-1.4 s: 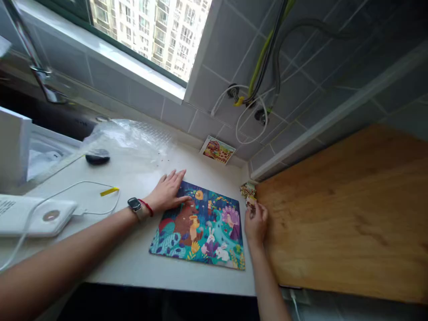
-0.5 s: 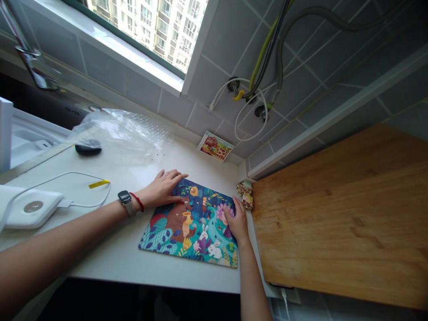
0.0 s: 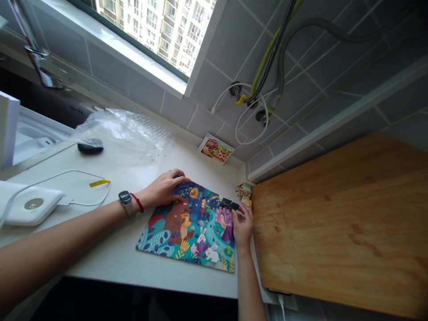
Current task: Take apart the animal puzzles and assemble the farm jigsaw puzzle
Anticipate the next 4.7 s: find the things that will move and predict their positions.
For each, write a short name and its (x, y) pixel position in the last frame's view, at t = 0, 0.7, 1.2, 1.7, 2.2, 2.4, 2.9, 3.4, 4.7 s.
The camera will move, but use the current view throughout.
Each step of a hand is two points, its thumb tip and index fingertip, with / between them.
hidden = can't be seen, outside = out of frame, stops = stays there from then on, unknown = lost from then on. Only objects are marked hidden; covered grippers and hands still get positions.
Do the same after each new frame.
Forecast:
stack of dark blue puzzle pieces: (230, 205) (231, 209) (232, 212) (233, 210) (238, 208) (237, 206) (204, 190) (195, 189) (199, 192)
left hand: (184, 197)/(191, 182) (181, 187)/(189, 181) (181, 192)/(185, 177) (183, 189)/(190, 180) (185, 182)/(186, 179) (185, 179)/(184, 176) (185, 182)/(185, 177) (185, 178)/(187, 178) (188, 188)/(188, 179)
right hand: (234, 210)/(237, 203) (232, 211)/(235, 205) (231, 212)/(233, 210) (234, 211)/(236, 211) (239, 210)/(242, 211) (237, 208)/(240, 208) (200, 191)/(204, 191) (192, 191)/(195, 191) (196, 191)/(197, 188)

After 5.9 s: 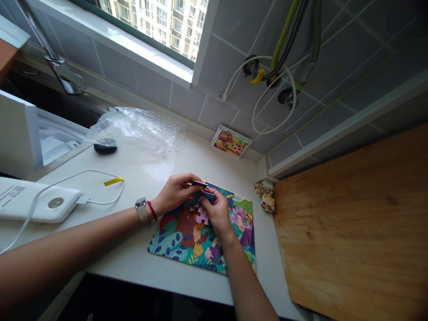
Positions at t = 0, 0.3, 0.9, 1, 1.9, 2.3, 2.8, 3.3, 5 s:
stack of dark blue puzzle pieces: (206, 191) (206, 192) (206, 194) (206, 194) (208, 193) (203, 193) (204, 198) (204, 198) (203, 212)
left hand: (202, 187)/(203, 186) (201, 189)/(203, 192) (202, 189)/(204, 190) (202, 190)/(203, 190) (205, 191)/(203, 190) (205, 197)/(202, 188) (208, 203)/(206, 195) (208, 200)/(206, 194) (203, 213)/(211, 217)
right hand: (200, 196)/(202, 189) (202, 194)/(202, 186) (200, 197)/(202, 188) (200, 196)/(203, 189) (203, 194)/(206, 188) (214, 191)/(207, 188) (221, 193)/(207, 180) (219, 197)/(212, 178) (235, 186)/(233, 184)

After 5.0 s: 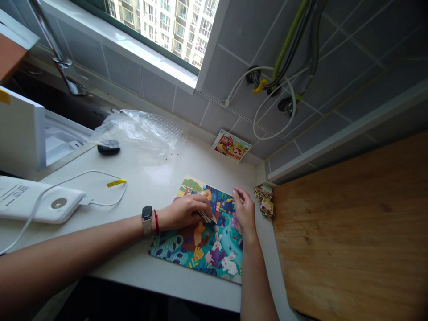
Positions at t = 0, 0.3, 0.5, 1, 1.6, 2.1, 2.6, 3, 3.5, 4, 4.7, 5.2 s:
stack of dark blue puzzle pieces: (204, 215) (204, 215) (204, 213) (204, 215) (204, 208) (204, 199) (204, 203) (205, 204) (203, 211) stops
left hand: (204, 216)/(212, 221) (207, 219)/(213, 218) (206, 219)/(213, 217) (202, 219)/(211, 217) (210, 215)/(212, 210) (207, 206)/(209, 195) (208, 209)/(213, 197) (207, 210)/(210, 199) (204, 216)/(208, 211) stops
right hand: (235, 190)/(234, 188) (240, 189)/(236, 189) (246, 190)/(244, 190) (223, 193)/(229, 185) (218, 194)/(222, 188) (221, 195)/(215, 193) (218, 193)/(213, 198) (229, 189)/(224, 188) (217, 203)/(217, 195) (220, 203)/(217, 199) (214, 206)/(217, 202) (222, 196)/(225, 193)

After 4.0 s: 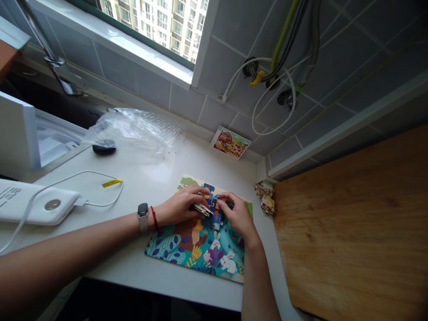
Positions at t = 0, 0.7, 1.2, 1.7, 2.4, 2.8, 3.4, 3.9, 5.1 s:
stack of dark blue puzzle pieces: (203, 209) (203, 210) (203, 208) (204, 205) (203, 205) (202, 208) (201, 202) (201, 200) (234, 194)
left hand: (203, 215)/(208, 210) (205, 216)/(209, 211) (205, 214)/(209, 208) (205, 212)/(205, 203) (204, 213)/(208, 200) (203, 215)/(211, 200) (196, 205)/(208, 182) (198, 206)/(210, 179) (197, 210)/(217, 185)
right hand: (218, 201)/(215, 197) (212, 205)/(216, 200) (221, 193)/(224, 191) (213, 197)/(209, 196) (216, 225)/(216, 202) (220, 212)/(223, 208) (197, 205)/(199, 195) (195, 208)/(195, 193) (239, 192)/(234, 187)

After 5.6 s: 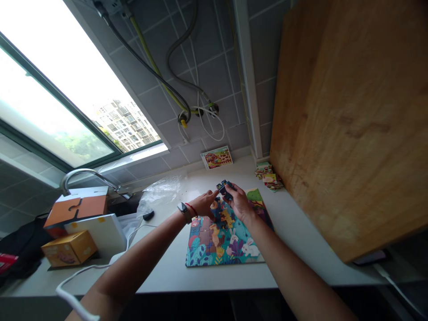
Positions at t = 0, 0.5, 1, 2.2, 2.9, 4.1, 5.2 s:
bunch of colorful puzzle pieces: hidden (213, 201) (214, 216) hidden (215, 222) (217, 237) (216, 253)
left hand: (216, 222)/(222, 192) (214, 206)/(215, 200) (214, 212)/(211, 211) unknown

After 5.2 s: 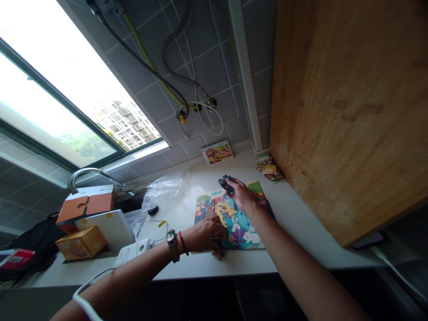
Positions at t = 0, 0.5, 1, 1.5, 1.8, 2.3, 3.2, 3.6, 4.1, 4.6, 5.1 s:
bunch of colorful puzzle pieces: (218, 243) (214, 235) (207, 211) (207, 208) (208, 208) (207, 209) (201, 201) (211, 221) (213, 222) (197, 223) (196, 228)
left hand: (222, 258)/(225, 242) (221, 254)/(223, 230) (210, 216)/(213, 208) (207, 219)/(216, 198) (207, 219)/(213, 201) (206, 219)/(213, 202) (205, 212)/(206, 204) (214, 235)/(213, 222) (216, 236)/(217, 221) (202, 239)/(203, 221) (197, 240)/(201, 222)

